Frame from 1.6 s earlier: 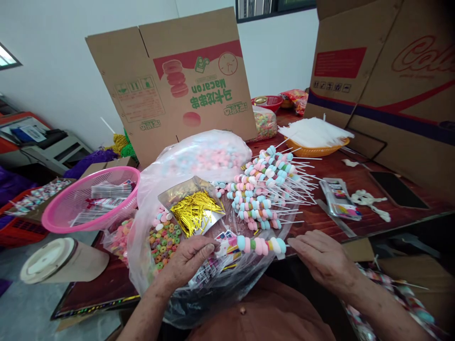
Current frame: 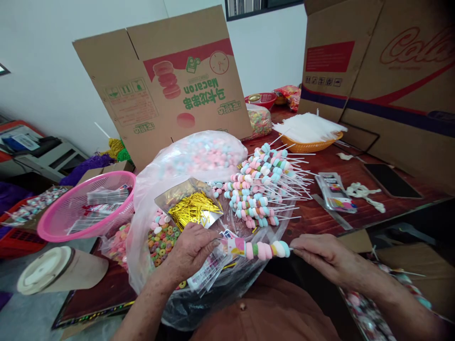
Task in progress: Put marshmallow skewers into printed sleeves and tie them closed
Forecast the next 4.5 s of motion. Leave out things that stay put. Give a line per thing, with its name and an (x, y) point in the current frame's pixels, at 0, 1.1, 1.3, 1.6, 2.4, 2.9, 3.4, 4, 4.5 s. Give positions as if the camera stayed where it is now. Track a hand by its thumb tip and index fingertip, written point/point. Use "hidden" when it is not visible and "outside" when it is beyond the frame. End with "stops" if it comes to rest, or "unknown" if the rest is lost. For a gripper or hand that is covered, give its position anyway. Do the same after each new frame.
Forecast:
pastel marshmallow skewer: (262, 250) (242, 257) (238, 246) (223, 242) (204, 246) (205, 239) (197, 235) (205, 261) (191, 283)
clear printed sleeve: (229, 249) (237, 260) (234, 243) (213, 239) (198, 243) (203, 239) (196, 235) (208, 259) (192, 279)
left hand: (218, 245)/(223, 243) (249, 288)/(253, 233) (243, 257)/(240, 220) (195, 248)/(199, 246) (168, 222)/(188, 219) (205, 221)/(208, 230) (226, 263)/(229, 250) (214, 269)/(217, 260) (207, 261)/(211, 265)
right hand: (296, 251)/(290, 257) (267, 250)/(261, 253) (258, 253)/(258, 261) (244, 252)/(246, 263) (228, 258)/(234, 274) (222, 253)/(224, 264) (223, 246)/(226, 259) (231, 241)/(238, 250) (206, 242)/(210, 252)

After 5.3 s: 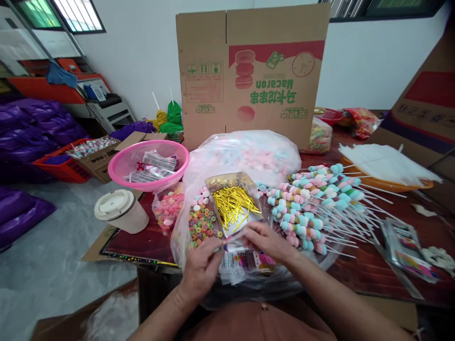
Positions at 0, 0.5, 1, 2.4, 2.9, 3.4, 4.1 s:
pastel marshmallow skewer: (219, 252) (212, 260) (231, 263) (254, 263) (255, 220) outside hidden
clear printed sleeve: (220, 249) (212, 260) (231, 263) (254, 263) (255, 220) outside hidden
gold twist tie: hidden hidden (229, 240) (266, 240) hidden hidden hidden
left hand: (222, 250)/(227, 244) (217, 236)/(215, 233) (236, 242)/(237, 242) unknown
right hand: (241, 234)/(242, 252) (243, 231)/(243, 235) (236, 243)/(243, 252) (265, 252)/(264, 264) (257, 254)/(265, 262) outside/(429, 311) (290, 257)/(287, 243)

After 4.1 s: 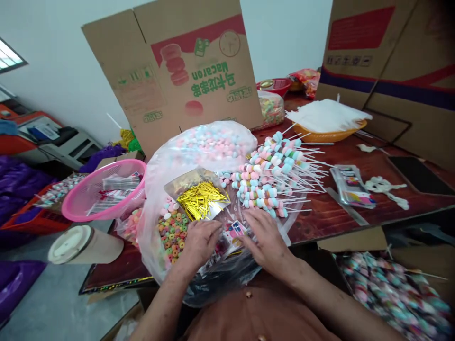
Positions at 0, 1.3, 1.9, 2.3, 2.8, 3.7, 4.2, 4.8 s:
pastel marshmallow skewer: hidden hidden (260, 204) (257, 215) (250, 236) (230, 248) (229, 250) (228, 253)
clear printed sleeve: (229, 237) (232, 232) (222, 234) (224, 234) (240, 239) (226, 249) (227, 250) (229, 252)
left hand: (221, 230)/(227, 229) (235, 246)/(233, 227) (209, 232)/(217, 231) (210, 234)/(218, 231) (242, 257)/(237, 231) (233, 270)/(226, 253) (249, 264)/(248, 240) (237, 267)/(234, 260)
right hand: (240, 236)/(237, 224) (246, 234)/(252, 245) (287, 195)/(283, 198) (303, 216)/(287, 213) (286, 233)/(273, 236) (249, 248)/(245, 251) (241, 250)/(243, 256) (236, 248)/(239, 254)

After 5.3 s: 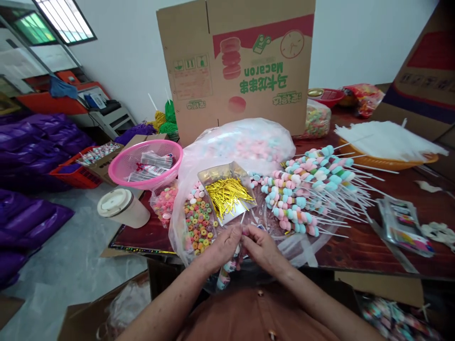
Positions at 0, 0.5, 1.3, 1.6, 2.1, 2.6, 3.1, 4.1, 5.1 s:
pastel marshmallow skewer: (227, 270) (218, 276) (207, 261) (203, 256) (207, 254) (209, 252) (217, 256) (224, 254) (244, 199)
clear printed sleeve: (230, 265) (220, 274) (211, 229) (204, 253) (208, 252) (210, 250) (217, 253) (224, 254) (244, 199)
gold twist tie: hidden hidden hidden hidden (240, 201) (222, 218) (221, 228) (239, 234) hidden
left hand: (244, 225)/(247, 248) (243, 255)/(237, 264) (211, 233)/(217, 236) (209, 227)/(211, 231) (212, 227)/(213, 230) (215, 225)/(218, 227) (220, 230)/(224, 239) (173, 212)/(217, 225) unknown
right hand: (239, 237)/(243, 245) (240, 254)/(224, 248) (239, 205)/(240, 212) (245, 205)/(242, 208) (246, 201)/(242, 204) (229, 217)/(228, 220) (224, 230)/(224, 224) (239, 238)/(243, 250) (240, 238)/(251, 247)

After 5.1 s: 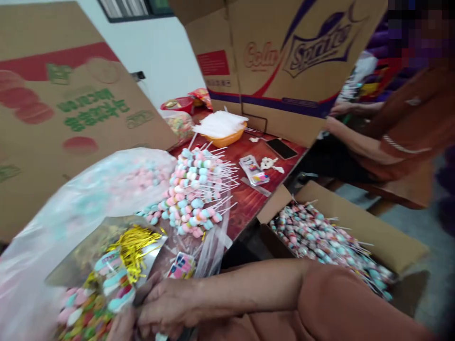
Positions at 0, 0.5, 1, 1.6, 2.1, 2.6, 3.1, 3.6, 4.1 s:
pastel marshmallow skewer: (115, 281) (266, 196) hidden hidden hidden hidden hidden hidden hidden
clear printed sleeve: (115, 281) (266, 196) hidden hidden hidden hidden hidden hidden hidden
pastel marshmallow skewer: hidden hidden hidden hidden (196, 228) (194, 241) (198, 249) (204, 257) (200, 267)
clear printed sleeve: hidden (183, 272) (175, 286) (161, 288) (168, 289) (158, 294) (160, 295) (161, 299) (171, 294)
right hand: (136, 333)/(150, 331) (255, 213)/(256, 205) (273, 222)/(273, 220) (170, 293)/(174, 293) (198, 233)/(206, 244) (220, 226)/(206, 227) (226, 225)/(208, 228) (233, 232)/(214, 237) (227, 241)/(212, 246)

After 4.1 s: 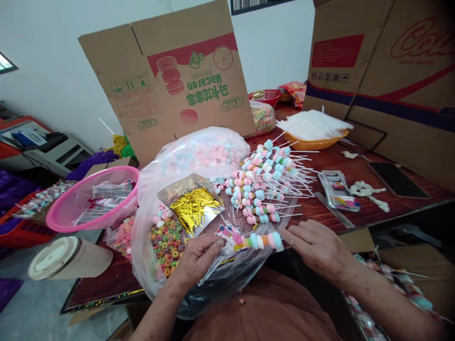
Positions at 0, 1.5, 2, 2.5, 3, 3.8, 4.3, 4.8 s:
pastel marshmallow skewer: (259, 242) (205, 292) (196, 301) (188, 311) (193, 273) (184, 287) (184, 289) (190, 290)
clear printed sleeve: (230, 245) (213, 271) (199, 291) (190, 305) (194, 270) (184, 283) (184, 287) (190, 287)
gold twist tie: hidden hidden hidden hidden hidden (182, 256) (188, 258) (193, 256)
left hand: (222, 245)/(228, 248) (223, 262)/(229, 267) (212, 271)/(215, 274) (207, 283)/(202, 298) (189, 271)/(198, 261) (186, 254)/(192, 257) (185, 259)/(192, 265) (191, 253)/(194, 247)
right hand: (295, 236)/(275, 232) (227, 242)/(231, 249) (205, 259)/(212, 266) (213, 270)/(201, 268) (194, 259)/(202, 277) (186, 257)/(186, 260) (186, 260)/(191, 264) (192, 256)/(199, 266)

